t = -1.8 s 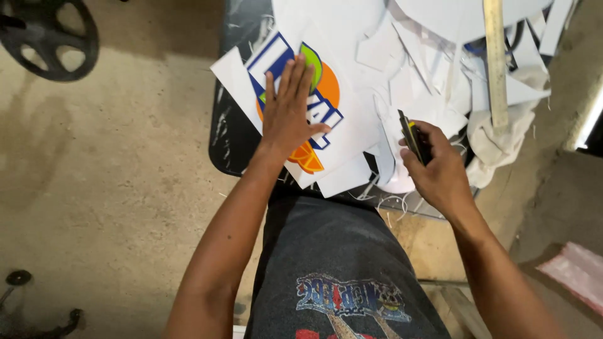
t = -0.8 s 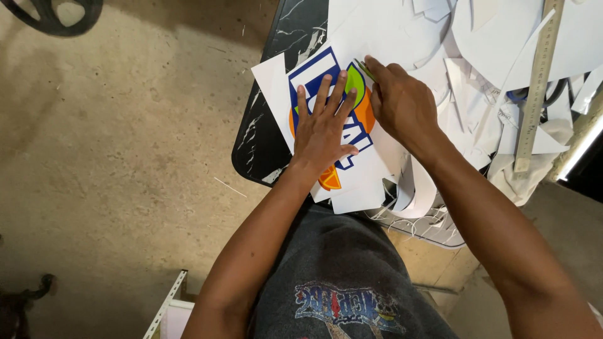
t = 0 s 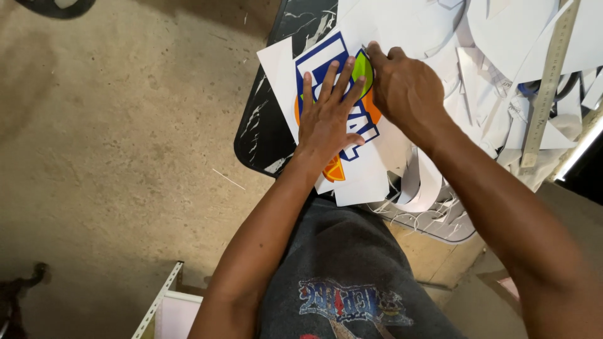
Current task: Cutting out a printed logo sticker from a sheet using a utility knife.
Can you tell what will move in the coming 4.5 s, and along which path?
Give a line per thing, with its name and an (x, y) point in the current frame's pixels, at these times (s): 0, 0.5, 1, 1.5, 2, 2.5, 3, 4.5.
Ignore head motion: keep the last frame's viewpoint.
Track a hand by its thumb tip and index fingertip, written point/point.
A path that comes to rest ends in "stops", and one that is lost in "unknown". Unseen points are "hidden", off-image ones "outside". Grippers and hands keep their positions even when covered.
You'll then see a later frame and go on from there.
black and yellow utility knife: (373, 63) (379, 66) (382, 70) (383, 73) (384, 74) (396, 72) (392, 74) (396, 87)
right hand: (372, 71)/(375, 43) (388, 78)/(377, 50) (395, 85)/(381, 56) (393, 86)/(382, 61) (395, 88)/(382, 62) (402, 84)/(397, 57) (401, 86)/(393, 58) (403, 106)/(395, 72)

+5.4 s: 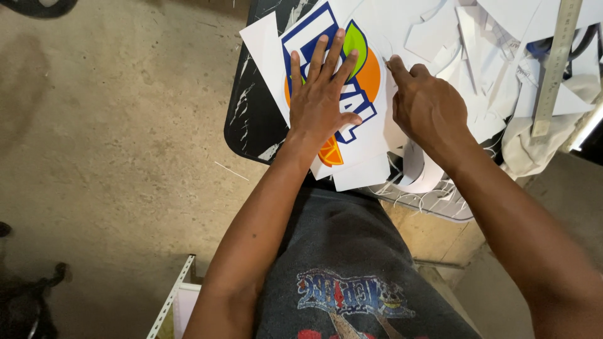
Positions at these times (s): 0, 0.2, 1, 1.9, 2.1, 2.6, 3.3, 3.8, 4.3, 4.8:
black and yellow utility knife: (393, 73) (393, 74) (392, 92) (388, 102) (386, 101) (384, 107) (378, 119) (374, 122) (413, 116) (405, 89)
right hand: (403, 92)/(394, 57) (399, 94)/(394, 58) (394, 111)/(393, 76) (385, 120)/(392, 89) (386, 122)/(392, 90) (381, 127)/(390, 97) (373, 136)/(385, 108) (369, 138)/(380, 112) (401, 122)/(421, 109) (392, 99)/(402, 102)

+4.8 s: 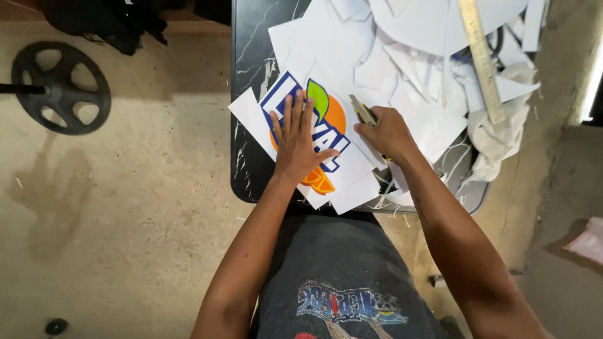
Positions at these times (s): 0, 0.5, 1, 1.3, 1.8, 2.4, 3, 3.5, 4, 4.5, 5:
LOYAL logo sticker sheet: (304, 135) (318, 134) (320, 132) (331, 135) (349, 144) (347, 145) (328, 138) (303, 94) (329, 82) (336, 47) (342, 46)
black and yellow utility knife: (366, 117) (375, 110) (386, 106) (394, 82) (402, 74) (403, 82) outside (437, 117) (449, 92) (449, 99) (446, 101)
white paper offcut strip: (367, 151) (367, 151) (367, 151) (377, 147) (394, 161) (398, 152) (487, 43) hidden hidden hidden hidden
left hand: (339, 153)/(307, 99) (337, 125)/(311, 85) (317, 75)/(312, 63) (337, 76)/(330, 71) (369, 77)/(360, 69) (374, 73)/(363, 69) (345, 66)/(337, 63) (242, 18)/(238, 23) (242, 42)/(249, 19) (202, 71)/(201, 64) (309, 140)/(310, 105)
right hand: (357, 128)/(368, 128) (367, 123)/(375, 121) (374, 121)/(378, 120) (374, 100)/(374, 86) (380, 91)/(381, 93) (383, 92)/(393, 100) outside (435, 99)/(431, 94) (437, 76)/(437, 67) (443, 81)/(446, 74) (443, 82)/(444, 77)

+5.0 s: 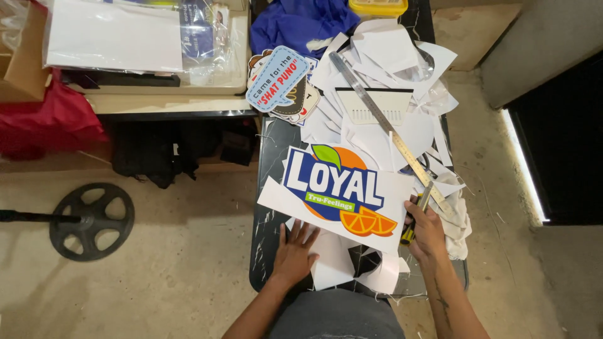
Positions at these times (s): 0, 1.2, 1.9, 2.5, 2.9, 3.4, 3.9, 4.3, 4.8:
LOYAL logo sticker sheet: (334, 187) (323, 230) (323, 232) (322, 231) stops
black and yellow utility knife: (416, 217) (370, 213) (358, 215) (355, 213) (354, 213) (355, 214) (356, 215) (355, 217) (357, 221)
left hand: (319, 257)/(317, 229) (359, 250)/(348, 218) stops
right hand: (408, 204)/(409, 201) (366, 218)/(368, 200) (359, 224)/(356, 202) (357, 224)/(354, 201) (358, 225)/(354, 203) (358, 224)/(353, 202) (359, 226)/(354, 203) (359, 228)/(354, 206) (362, 233)/(357, 210)

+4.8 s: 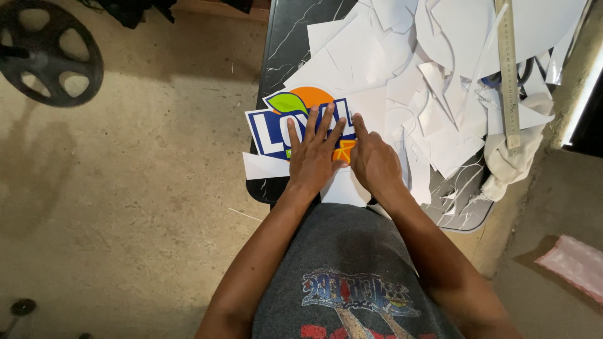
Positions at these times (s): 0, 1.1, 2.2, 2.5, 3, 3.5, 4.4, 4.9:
LOYAL logo sticker sheet: (302, 128) (303, 129) (303, 128) (301, 126) (302, 126) (302, 125) (307, 112) (335, 76)
black and yellow utility knife: (355, 129) (363, 136) (354, 111) (351, 108) (355, 122) (357, 134) (393, 136) (373, 146)
left hand: (346, 166)/(343, 121) (344, 166)/(343, 120) (344, 166)/(343, 121) (344, 166)/(343, 120) (345, 166)/(343, 119) (345, 165)/(344, 118) (257, 97)/(245, 81) (334, 48)/(327, 8)
right hand: (356, 146)/(359, 115) (362, 150)/(364, 119) (355, 129)/(358, 97) (351, 127)/(354, 94) (357, 140)/(359, 110) (360, 150)/(359, 121) (386, 143)/(391, 135) (366, 156)/(371, 143)

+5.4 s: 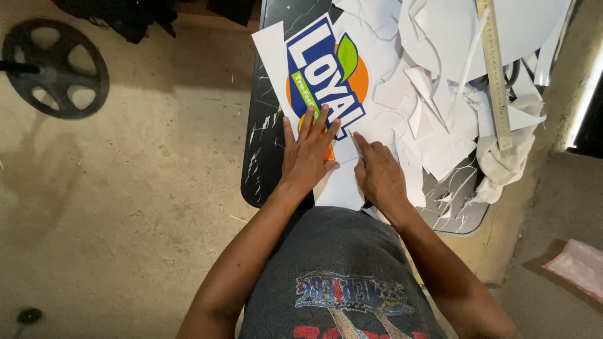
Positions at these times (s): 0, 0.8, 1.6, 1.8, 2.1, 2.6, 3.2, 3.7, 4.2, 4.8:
black and yellow utility knife: (358, 148) (354, 148) (353, 148) (353, 148) (354, 149) (355, 153) (360, 165) (362, 176) (358, 150) (352, 145)
right hand: (360, 163)/(358, 133) (358, 164)/(353, 134) (357, 164)/(353, 133) (357, 164)/(352, 133) (358, 165)/(353, 133) (358, 170)/(354, 137) (363, 183)/(361, 150) (366, 194)/(364, 161) (360, 165)/(356, 136) (358, 161)/(352, 131)

